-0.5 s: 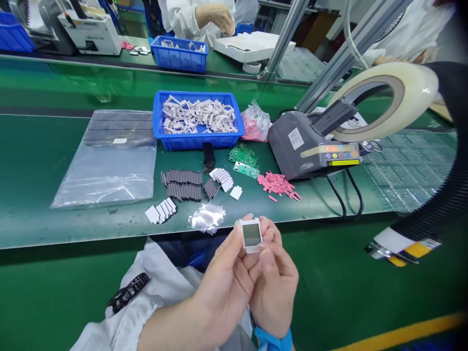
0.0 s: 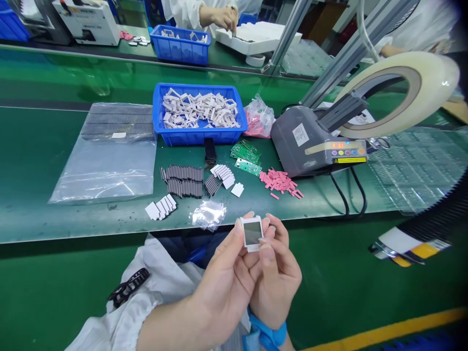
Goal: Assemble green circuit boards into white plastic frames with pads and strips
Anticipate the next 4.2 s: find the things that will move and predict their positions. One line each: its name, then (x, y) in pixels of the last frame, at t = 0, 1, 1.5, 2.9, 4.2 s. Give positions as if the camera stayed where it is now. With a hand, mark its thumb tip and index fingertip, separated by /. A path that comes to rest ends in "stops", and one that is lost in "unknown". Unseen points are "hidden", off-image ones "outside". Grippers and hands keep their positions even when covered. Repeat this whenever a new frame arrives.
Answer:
white-framed LCD module: (253, 233) (253, 251) (233, 260) (207, 237) (206, 240)
green circuit board: (249, 167) (249, 167) (249, 167) (220, 224) (208, 237)
left hand: (240, 223)/(250, 213) (247, 241)/(263, 236) (232, 260)/(229, 227) (215, 243)/(218, 225) (212, 243)/(225, 231)
right hand: (258, 244)/(253, 247) (247, 239)/(248, 231) (240, 258)/(238, 255) (222, 230)/(232, 231) (210, 252)/(226, 247)

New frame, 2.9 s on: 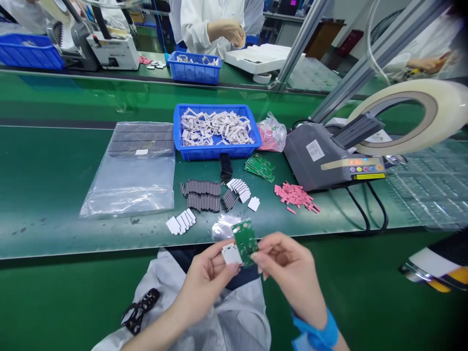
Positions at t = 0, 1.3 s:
green circuit board: (246, 242) (231, 254)
left hand: (242, 262)/(241, 242) (239, 262)/(249, 248)
right hand: (250, 250)/(258, 250) (236, 271)/(250, 266)

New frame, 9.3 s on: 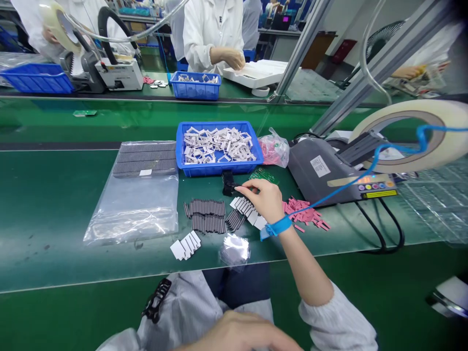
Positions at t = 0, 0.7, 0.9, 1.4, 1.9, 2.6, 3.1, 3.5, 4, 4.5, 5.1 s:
dark LCD glass panel: (238, 189) (274, 314) (276, 317) (279, 323) (230, 275) (250, 294) (269, 311) (271, 312) (274, 322) (240, 290) (233, 275)
left hand: outside (281, 344)/(294, 304) (284, 349)/(295, 303) outside/(297, 301) (237, 284)/(237, 261) (256, 299)/(256, 277) (273, 325)/(290, 317) (286, 344)/(283, 293) outside/(287, 307) (254, 307)/(246, 273) (245, 287)/(238, 260)
right hand: (236, 186)/(240, 192) (288, 300)/(287, 309) (289, 299)/(286, 308) (292, 303)/(293, 315) (276, 284)/(275, 295) (257, 293)/(252, 272) (279, 334)/(287, 314) (281, 295)/(280, 304) (284, 300)/(284, 311) (283, 319)/(275, 327) (250, 264)/(242, 252)

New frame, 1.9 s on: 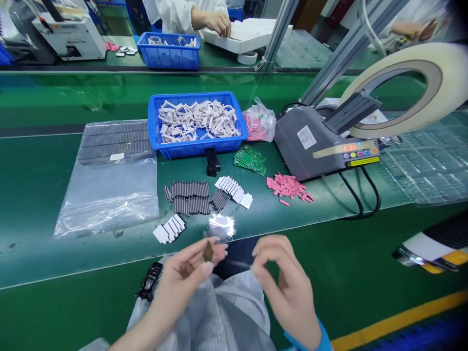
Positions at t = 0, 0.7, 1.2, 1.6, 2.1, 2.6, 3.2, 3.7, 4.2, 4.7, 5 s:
dark LCD glass panel: (208, 253) (227, 268) (245, 283) (246, 284) (249, 292) (216, 267) (211, 252) (223, 262) (259, 194) stops
left hand: (215, 261)/(216, 239) (234, 272)/(236, 251) (246, 296)/(266, 285) (258, 312)/(260, 264) (260, 326)/(263, 277) (230, 281)/(224, 250) (223, 263)/(217, 238) (226, 273)/(251, 256) (210, 115)/(217, 108) (191, 133)/(193, 127) (197, 126)/(197, 120)
right hand: (255, 256)/(254, 267) (236, 266)/(230, 248) (252, 303)/(261, 284) (258, 266)/(256, 275) (260, 271)/(259, 281) (258, 288)/(250, 296) (233, 240)/(224, 229) (242, 302)/(227, 271) (263, 198)/(259, 191) stops

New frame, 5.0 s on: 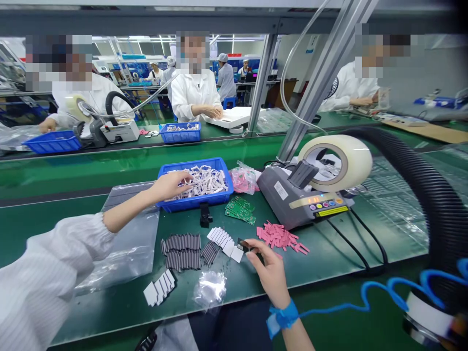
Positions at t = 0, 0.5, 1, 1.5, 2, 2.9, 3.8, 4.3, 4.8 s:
dark LCD glass panel: (244, 245) (248, 243) (247, 244) (250, 269) (217, 325) (150, 324) (168, 342) outside (260, 344)
white plastic frame: hidden (191, 173) (212, 337) (223, 326) (215, 326) (148, 324) (167, 342) outside (260, 344)
stack of white pads: (159, 288) (159, 288) (159, 288) (159, 288) (159, 288) (159, 288) (159, 302) (232, 261) (232, 259)
left hand: (193, 187)/(194, 181) (198, 176)/(196, 177) outside (209, 297)/(226, 328) (200, 298)/(221, 299) (132, 332)/(157, 309) unknown
right hand: (247, 252)/(245, 243) (250, 249)/(247, 239) (249, 249)/(248, 240) (253, 278)/(251, 264) (230, 333)/(221, 312) (193, 292)/(191, 288) (152, 305)/(154, 294) (250, 264)/(231, 260) (233, 263)/(231, 246)

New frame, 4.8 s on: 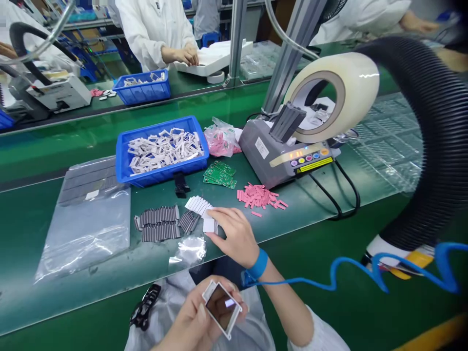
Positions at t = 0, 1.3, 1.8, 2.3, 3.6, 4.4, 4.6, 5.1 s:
dark LCD glass panel: (221, 307) (157, 337) (154, 345) (139, 311) (317, 275) (325, 326) (299, 335) (237, 317)
white plastic frame: (221, 307) (156, 338) (154, 346) (138, 313) (317, 275) (325, 326) (299, 335) (237, 317)
white tabbed pad: (209, 223) (180, 304) (181, 308) (158, 289) (342, 284) (345, 281) (338, 287) (293, 306)
left hand: (206, 302)/(229, 290) (143, 327)/(179, 329) (138, 337)/(180, 335) (126, 298)/(155, 293) (314, 260)/(331, 275) (323, 311)/(338, 323) (284, 310)/(311, 323) (224, 316)/(241, 289)
right hand: (209, 229)/(205, 214) (188, 302)/(178, 286) (195, 307)/(186, 295) (200, 262)/(194, 268) (352, 288)/(331, 271) (353, 285)/(333, 270) (345, 290)/(324, 272) (305, 320)/(280, 281)

